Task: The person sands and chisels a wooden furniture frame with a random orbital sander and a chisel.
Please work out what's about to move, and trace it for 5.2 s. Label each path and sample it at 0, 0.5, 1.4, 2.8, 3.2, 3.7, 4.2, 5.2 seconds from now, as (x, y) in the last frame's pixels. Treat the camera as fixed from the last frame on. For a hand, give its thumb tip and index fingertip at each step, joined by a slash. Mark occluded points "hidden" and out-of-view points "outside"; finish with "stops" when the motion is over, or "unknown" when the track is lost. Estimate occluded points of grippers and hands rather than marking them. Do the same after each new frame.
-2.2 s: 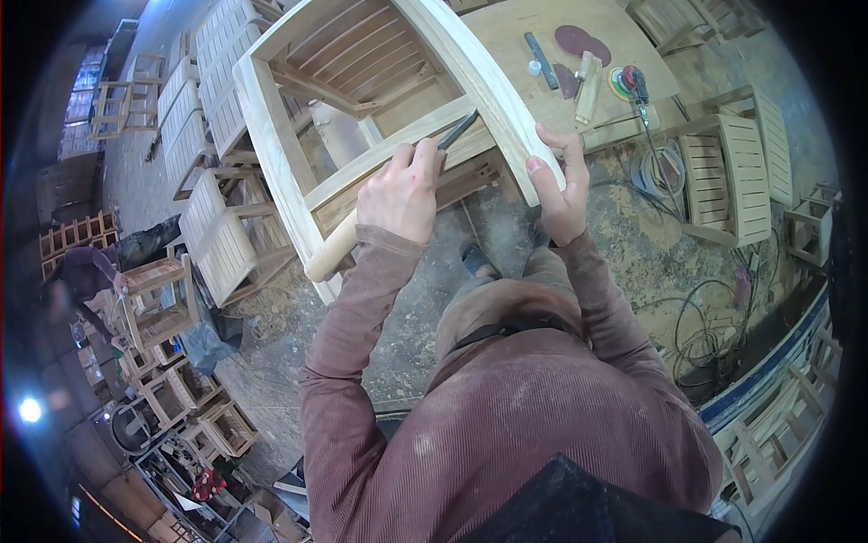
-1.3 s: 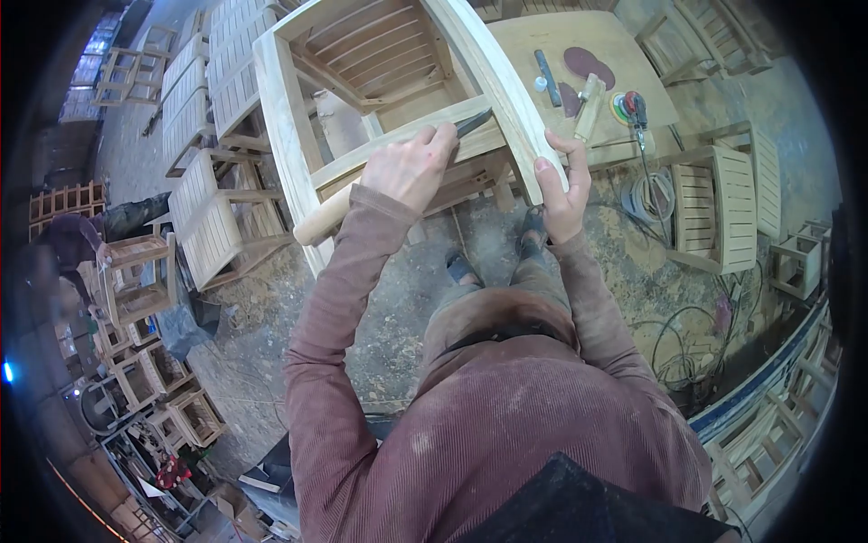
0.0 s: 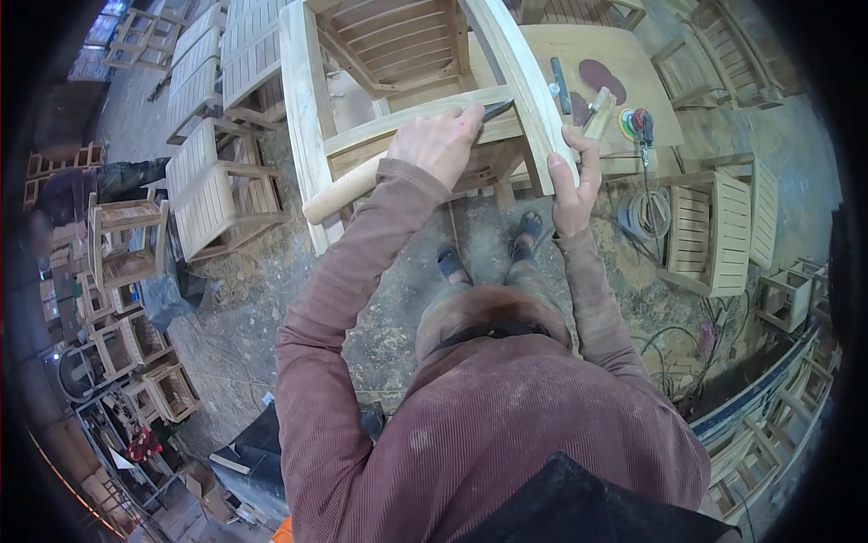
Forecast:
slatted wooden furniture frame: (418, 98) (419, 96) (371, 112) (351, 114) (390, 126) (448, 68) outside outside
wood-handled chisel: (407, 157) (400, 170) (484, 221) (393, 170) (628, 92) (627, 117) (618, 63) outside
left hand: (479, 128)/(463, 122) (478, 130)/(463, 123) (367, 175)/(327, 154) (343, 223)/(334, 208) (366, 211)/(320, 170) (386, 171)/(356, 135) (539, 37)/(484, 4) outside
right hand: (556, 155)/(563, 132) (555, 156)/(562, 135) (525, 255)/(533, 196) (478, 166)/(428, 137) (602, 143)/(599, 113) (597, 175)/(600, 174) (592, 119)/(602, 123) (482, 93)/(473, 60)

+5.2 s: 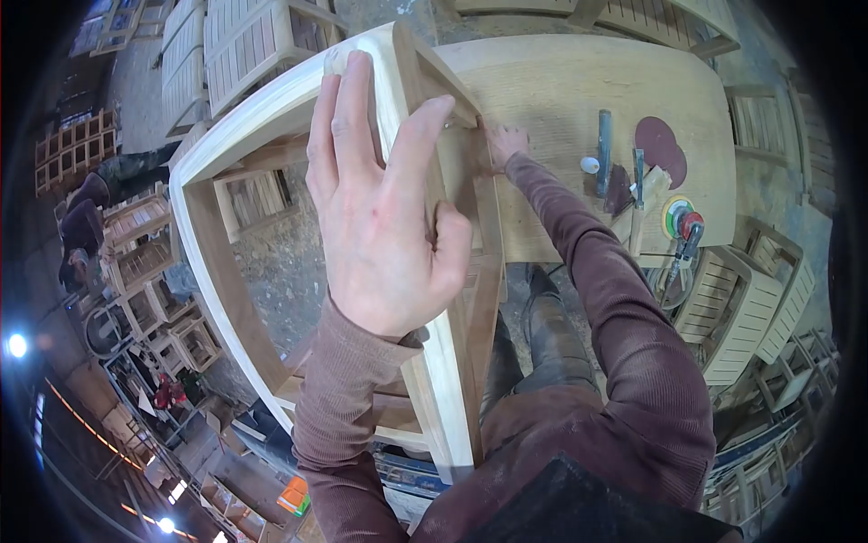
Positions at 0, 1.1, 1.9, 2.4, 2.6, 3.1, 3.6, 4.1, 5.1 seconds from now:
slatted wooden furniture frame: (346, 244) (408, 297) (371, 302) (375, 299) (375, 299) (372, 303) (377, 320) (366, 320) (365, 311)
wood-handled chisel: (637, 204) (641, 245) (494, 222) (490, 210) (490, 206) (487, 212) (487, 228) stops
left hand: (423, 207)/(442, 104) (423, 205)/(450, 121) (429, 153)/(362, 49) (432, 155)/(369, 54) (433, 155)/(368, 52) (435, 154)/(373, 50) (436, 170)/(352, 68) (428, 164)/(338, 60) (429, 159)/(362, 53)
right hand: (488, 177)/(484, 118) (601, 237)/(618, 232) (486, 206)/(501, 182) (481, 202)/(496, 177) (482, 203)/(497, 177) (478, 200)/(495, 174) (481, 199)/(497, 174) stops

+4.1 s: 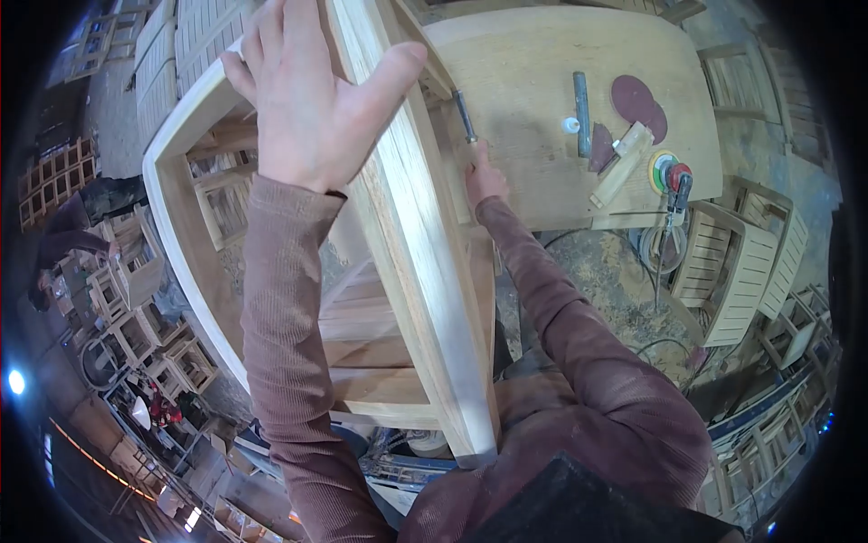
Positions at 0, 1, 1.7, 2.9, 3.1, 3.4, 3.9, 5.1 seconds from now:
slatted wooden furniture frame: (346, 244) (344, 230) (344, 243) (326, 292) (305, 322) (361, 252) (364, 225) (358, 229)
wood-handled chisel: (472, 141) (472, 139) (465, 136) (510, 138) (595, 169) (663, 208) (617, 266) (615, 245)
left hand: (404, 59)/outside (405, 56)/outside (408, 56)/outside (390, 62)/outside (142, 182)/(136, 108) (224, 222)/(221, 204) (305, 211)/(308, 191) (318, 204)/(315, 205)
right hand: (467, 166)/(481, 138) (468, 163)/(483, 137) (460, 162)/(475, 134) (500, 172)/(511, 156) (573, 195)/(585, 176) (591, 270)/(596, 246) (450, 309)/(490, 294) (488, 329)/(492, 304)

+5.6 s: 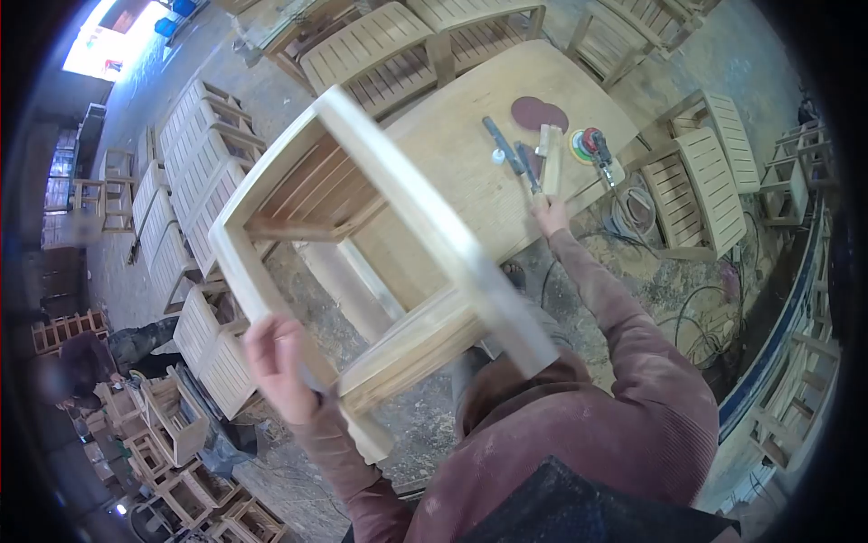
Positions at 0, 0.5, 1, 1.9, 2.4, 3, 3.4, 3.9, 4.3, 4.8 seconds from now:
slatted wooden furniture frame: (369, 265) (393, 223) (347, 280) (326, 293) (381, 267) (384, 269) (378, 261) (409, 227) (415, 224) (390, 250)
wood-handled chisel: (536, 187) (528, 163) stops
red and green orbital sander: (590, 145) (590, 145) (590, 145) (590, 145) (590, 145) (590, 145) (590, 145) (590, 145) (588, 141) (563, 199)
left hand: (293, 339)/(268, 316) (467, 211)/(394, 179) (306, 333)/(260, 292) (260, 358)/(256, 351) (355, 263)/(330, 248) (480, 184)/(447, 190) (507, 224)/(475, 224) (515, 247)/(480, 243) (517, 244)/(481, 247) (484, 252)/(455, 242)
right hand: (530, 206)/(542, 198) (523, 166)/(535, 153) (490, 259)/(496, 250) (423, 208)/(431, 215) (469, 188)/(483, 204) (483, 184)/(489, 199) (478, 179)/(489, 200) (565, 154)/(577, 140) (590, 147)/(596, 122) (567, 210)/(573, 174)

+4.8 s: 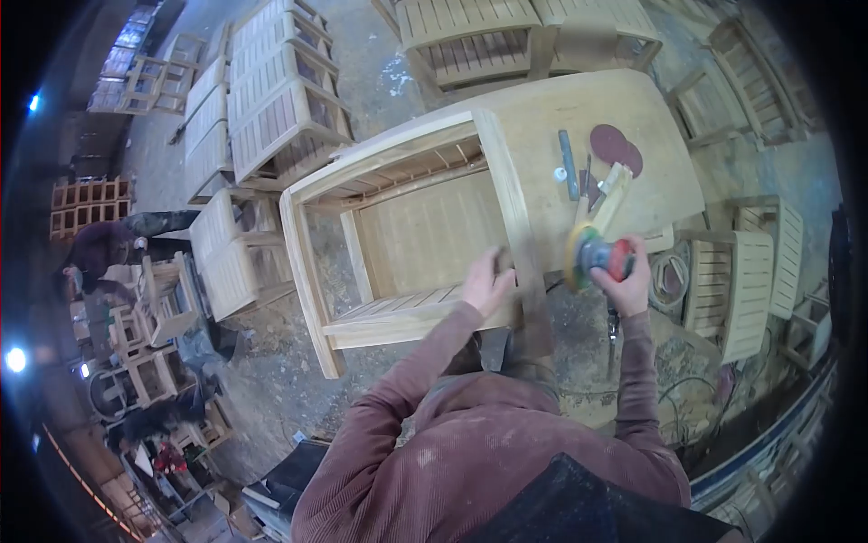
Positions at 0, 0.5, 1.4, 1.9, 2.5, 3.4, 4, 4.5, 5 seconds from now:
slatted wooden furniture frame: (414, 238) (408, 240) (413, 259) (415, 258) (408, 264) (409, 272) (369, 284) (354, 299) (354, 308)
red and green orbital sander: (601, 258) (482, 140) (521, 253) (397, 306) (377, 310) (515, 274) (389, 307) (295, 335) (298, 367)
left hand: (504, 277)/(481, 253) (324, 295)/(310, 291) (322, 295)/(309, 291) (323, 296)/(310, 294) (316, 308)/(319, 306) (324, 343)/(336, 350) (310, 348)/(330, 350) (324, 350)/(334, 345) (325, 366)/(339, 352)
right hand: (599, 274)/(622, 242) (473, 137)/(479, 116) (511, 267)/(525, 245) (396, 330)/(396, 305) (366, 333)/(367, 312) (495, 283)/(515, 262) (370, 320)/(370, 300) (282, 350)/(273, 338) (287, 375)/(276, 364)

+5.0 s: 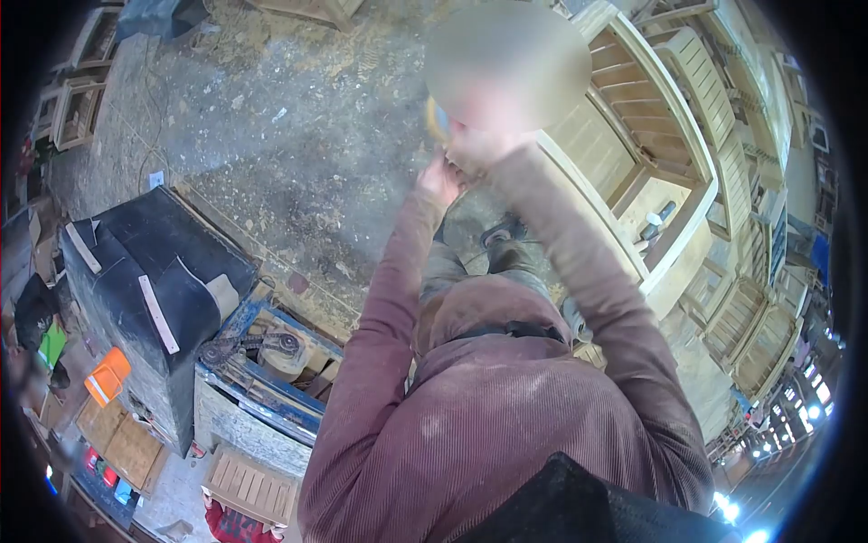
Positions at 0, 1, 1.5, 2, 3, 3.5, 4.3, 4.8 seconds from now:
slatted wooden furniture frame: (597, 156) (623, 145) (634, 136) (614, 113) (636, 140) (629, 150) stops
red and green orbital sander: (454, 115) (601, 16) (708, 104) (649, 22) (714, 132) (699, 84) (710, 123) (707, 120)
left hand: (440, 141)/(462, 141) (509, 98)/(497, 91) (566, 88)/(553, 53) (551, 87)/(531, 53) (565, 84)/(549, 62) (574, 93)/(559, 69) (568, 87)/(552, 65) (566, 87)/(547, 64)
right hand: (459, 112)/(467, 84) (575, 2)/outside (716, 100)/(721, 102) (656, 10)/(664, 6) (725, 129)/(721, 132) (692, 69)/(700, 66) (720, 119)/(725, 120) (717, 113)/(721, 116)

